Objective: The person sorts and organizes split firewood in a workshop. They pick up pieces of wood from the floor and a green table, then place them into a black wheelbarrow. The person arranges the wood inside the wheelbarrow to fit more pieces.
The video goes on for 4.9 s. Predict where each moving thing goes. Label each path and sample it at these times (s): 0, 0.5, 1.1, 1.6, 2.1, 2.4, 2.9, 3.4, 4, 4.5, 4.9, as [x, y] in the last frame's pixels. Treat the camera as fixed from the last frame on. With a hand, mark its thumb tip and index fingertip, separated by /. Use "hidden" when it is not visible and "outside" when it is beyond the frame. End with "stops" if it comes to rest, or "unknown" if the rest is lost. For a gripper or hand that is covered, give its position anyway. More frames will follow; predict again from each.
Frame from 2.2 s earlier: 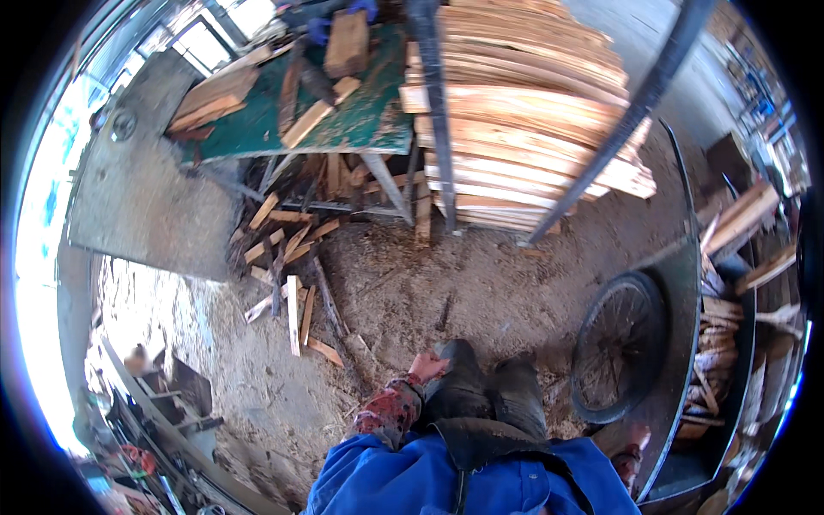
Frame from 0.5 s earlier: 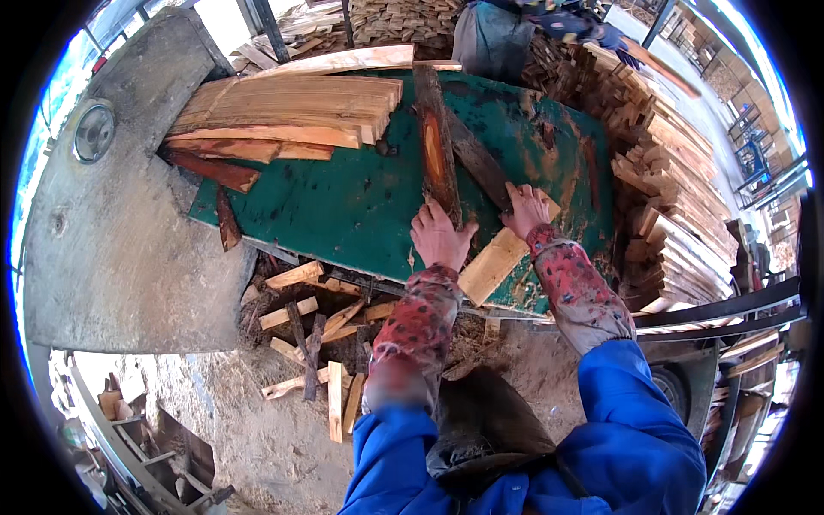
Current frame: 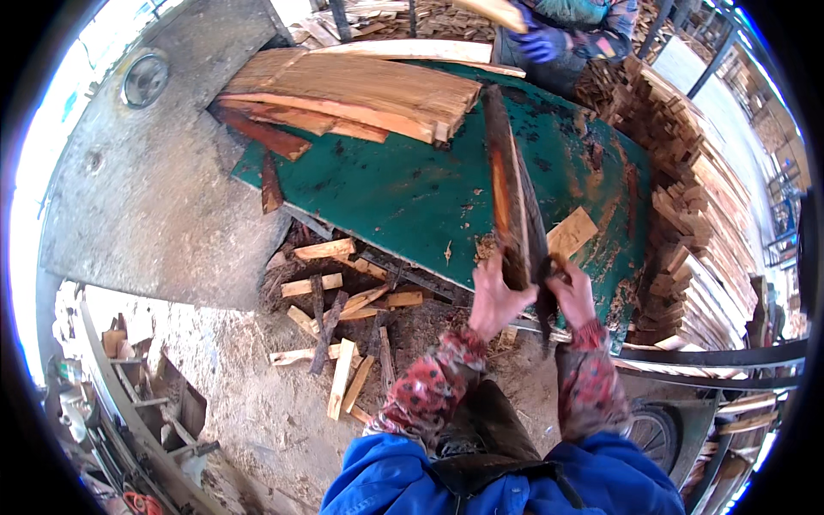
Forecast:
long pale slab with reddish bark back: [505, 183] [518, 260] [527, 295] [577, 303] [576, 306] [605, 259] [609, 248] [610, 251] [431, 159] [308, 285] [264, 314]
dark bark-covered slab: [536, 232] [548, 296] [552, 325] [588, 337] [585, 339] [589, 338] [599, 321] [608, 319] [437, 255] [372, 320] [331, 337]
short pale slab with rough bark back: [563, 241] [563, 241] [563, 241] [552, 251] [538, 282] [572, 313] [566, 325] [574, 318] [446, 297] [384, 345] [338, 362]
left hand: [527, 286]/[500, 248] [532, 358]/[519, 342] [512, 400]/[504, 388] [530, 296]/[518, 263] [520, 316]/[518, 306] [546, 356]/[541, 334] [548, 368]/[542, 347] [550, 386]/[549, 365] [409, 326]/[458, 299] [399, 357]/[405, 340] [348, 367]/[353, 354]
right hand: [550, 282]/[555, 254] [538, 366]/[549, 337] [536, 352]/[534, 337] [566, 347]/[566, 339] [564, 347]/[560, 340] [570, 344]/[561, 339] [569, 350]/[563, 337] [573, 361]/[572, 353] [470, 367]/[488, 334] [432, 365]/[438, 342] [433, 328]/[438, 317]

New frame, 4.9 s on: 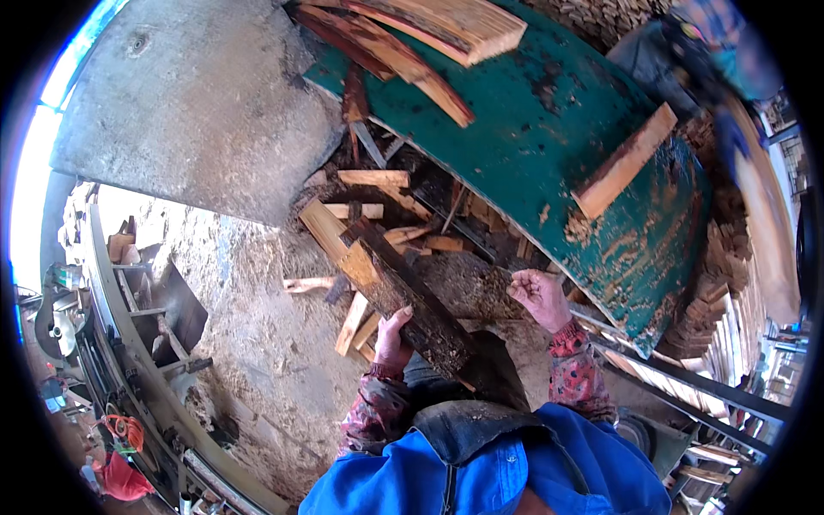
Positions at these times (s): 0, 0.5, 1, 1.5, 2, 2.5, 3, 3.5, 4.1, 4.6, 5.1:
long pale slab with reddish bark back: [332, 238] [274, 175] [263, 137] [292, 80] [320, 81] [332, 105] [339, 116] [348, 124] [352, 115] [351, 118] [342, 115]
dark bark-covered slab: [406, 277] [340, 218] [320, 170] [351, 140] [382, 160] hidden hidden hidden hidden hidden hidden
short pale slab with rough bark back: [402, 305] [323, 228] [304, 181] [329, 112] [354, 115] hidden hidden hidden hidden hidden hidden
bunch of long reddish wood slabs: [393, 58] [344, 38] [347, 35] [342, 38] [354, 67] [362, 93] [366, 95] [356, 94] [357, 86] [360, 95] [358, 100]
smooth pale narrow plank: hidden hidden hidden hidden hidden hidden hidden hidden [343, 23] [367, 38] [380, 88]
left hand: [408, 311]/[413, 297] [338, 244]/[341, 229] [318, 195]/[322, 187] [338, 122]/[343, 117] [369, 128]/[372, 123] [354, 115]/[369, 121] [372, 122]/[373, 124] [378, 130]/[379, 125] [387, 130]/[380, 126] [387, 134]/[382, 129] [371, 126]/[374, 123]
right hand: [510, 288]/[515, 278] [403, 88]/[420, 65] [398, 83]/[414, 50] [404, 93]/[408, 64] [410, 154]/[423, 116] [389, 203]/[408, 150] [418, 162]/[437, 143] [403, 135]/[417, 119] [387, 59]/[393, 37] [405, 81]/[428, 64] [405, 140]/[424, 129]

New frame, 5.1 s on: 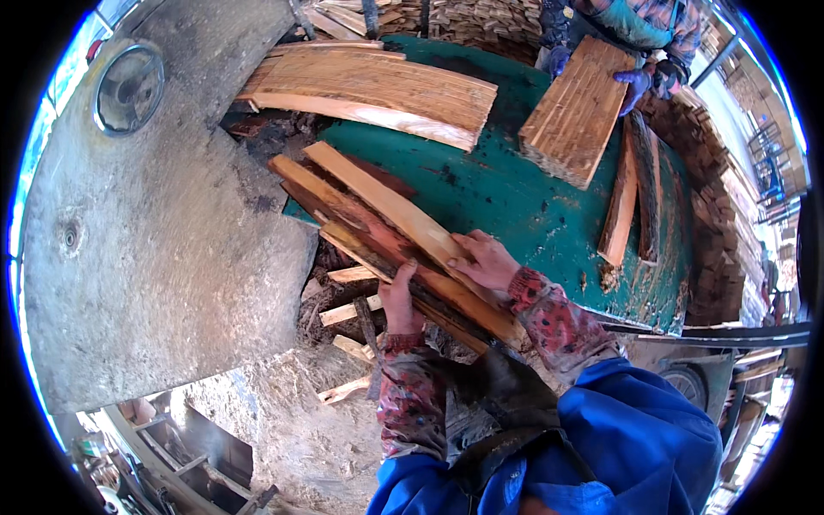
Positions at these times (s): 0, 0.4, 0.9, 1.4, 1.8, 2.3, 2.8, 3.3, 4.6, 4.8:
long pale slab with reddish bark back: [367, 257] [399, 309] [435, 328] [495, 316] [659, 375] [708, 405] [710, 393] [722, 394] hidden hidden
bunch of long reddish wood slabs: [393, 245] [394, 294] [397, 297] [409, 195] [630, 190] [674, 350] [675, 365] [689, 382] [715, 375] [715, 375]
smooth pale narrow plank: [393, 210] [417, 262] [435, 268] [504, 191] [677, 285] [681, 387] [678, 395] [684, 407] [718, 386] [718, 386]
left hand: [410, 264]/[403, 252] [446, 322]/[436, 307] [468, 349]/[459, 327] [495, 359]/[506, 349] [633, 419]/[652, 381] [684, 442]/[690, 425] [699, 417]/[698, 411] [718, 409]/[717, 408] [721, 369]/[720, 362] [725, 378]/[727, 373]
right hand: [450, 266]/[455, 241] [485, 327]/[489, 292] [508, 359]/[519, 317] [586, 402]/[610, 348] [643, 440]/[659, 413] [675, 459]/[674, 450] [693, 431]/[687, 429] [709, 420]/[702, 421] [712, 398]/[710, 400] [714, 396]/[710, 399]

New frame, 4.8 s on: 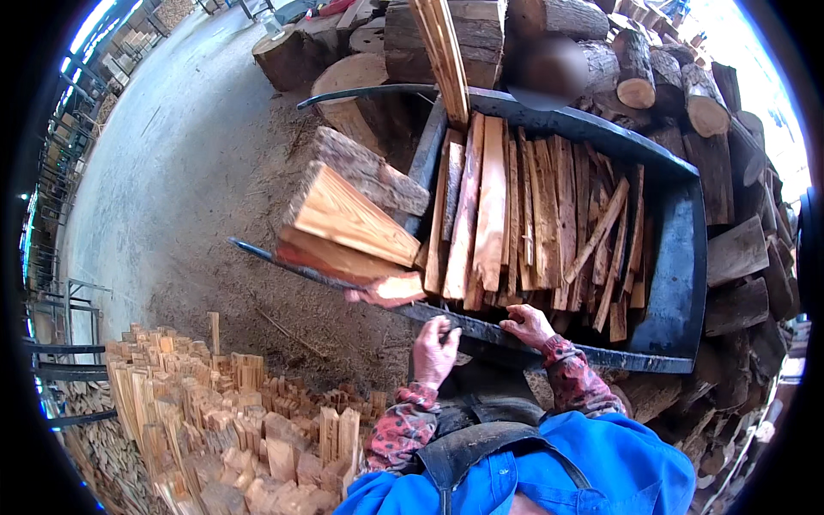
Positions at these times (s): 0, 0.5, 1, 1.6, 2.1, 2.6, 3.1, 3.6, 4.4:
slab with rough grey bark: [371, 173] [371, 173] [371, 173] [371, 173] [348, 223] [421, 94] [417, 109] [405, 107] [405, 107]
wide golden grained plank: [350, 216] [350, 216] [350, 216] [350, 216] [350, 216] [350, 216] [350, 216] [340, 250] [400, 106]
left hand: [455, 330]/[443, 319] [465, 203]/[440, 188] [463, 198]/[431, 187] [463, 198]/[433, 183] [448, 233]/[422, 219] [454, 245]/[429, 229] [428, 317]/[420, 310] [327, 309]/[317, 297] [343, 243]/[352, 232]
right hand: [500, 325]/[508, 309] [476, 332]/[486, 315] [489, 200]/[495, 187] [408, 205]/[399, 158] [384, 221]/[370, 165] [409, 125]/[413, 87] [417, 144]/[427, 104] [370, 273]/[371, 206] [379, 192]/[395, 136]

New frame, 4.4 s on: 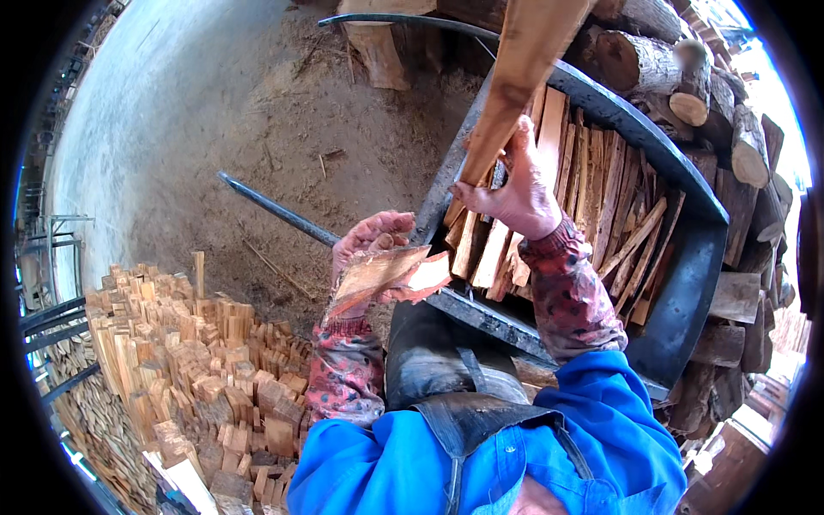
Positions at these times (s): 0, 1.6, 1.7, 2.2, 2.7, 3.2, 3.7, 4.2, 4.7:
wide golden grained plank: [518, 84] [609, 224] [622, 226] [713, 299] [684, 299] [643, 286] [629, 298] [619, 331] [611, 345]
left hand: [386, 235]/[395, 216] [481, 349]/[483, 319] [483, 347]/[485, 316] [539, 268]/[535, 233] [557, 312]/[552, 307] [540, 334]/[551, 364] [519, 317]/[536, 350] [514, 387]/[523, 383] [501, 400]/[509, 383]
right hand: [453, 187]/[487, 114] [575, 231]/[612, 162] [608, 239]/[645, 168] [753, 299]/[759, 259] [712, 265]/[709, 257] [615, 260]/[613, 246] [607, 273]/[609, 262] [604, 288]/[608, 273] [625, 294]/[621, 278]

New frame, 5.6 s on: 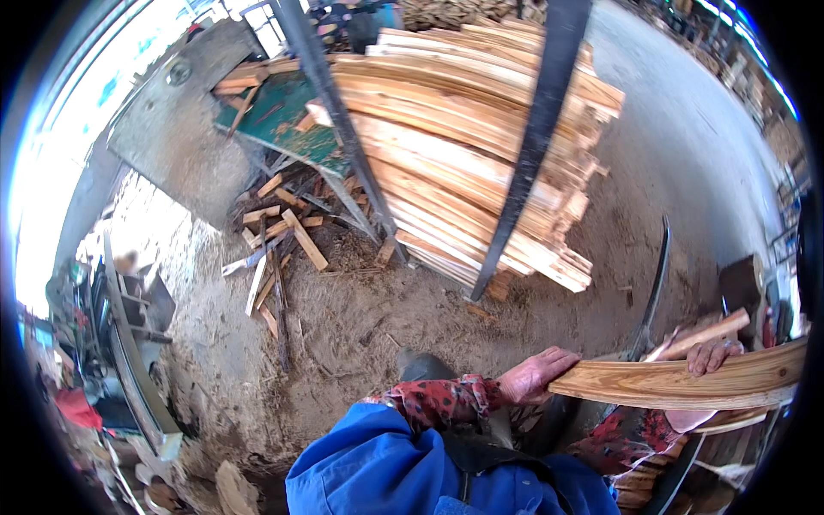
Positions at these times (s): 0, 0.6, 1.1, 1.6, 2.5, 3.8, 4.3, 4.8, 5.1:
wide golden grained plank: [682, 382] [311, 154] [241, 151] [227, 140] [239, 95] [269, 75] hidden hidden hidden
thin wood strip with dark bark back: [243, 108] [243, 108] [243, 108] [243, 108] [243, 108] [245, 105] [221, 132] [229, 127] [232, 122]
flat orange plank with red edge: hidden hidden hidden [236, 103] [236, 103] [236, 103] [234, 103] [223, 115] [224, 114]
left hand: [559, 394]/[580, 354] [356, 327]/[338, 290] [292, 294]/[287, 280] [253, 220]/[263, 215] [242, 137]/[250, 135] [239, 128]/[238, 118] [225, 135]/[228, 132] [234, 120]/[235, 123] [236, 119]/[238, 123]
right hand: [735, 373]/[723, 357] [232, 203]/[271, 150] [234, 190]/[245, 177] [243, 150]/[248, 137] [269, 150]/[271, 150] [237, 126]/[239, 124] [248, 118]/[253, 105] [231, 117]/[238, 114] [231, 106]/[240, 92]

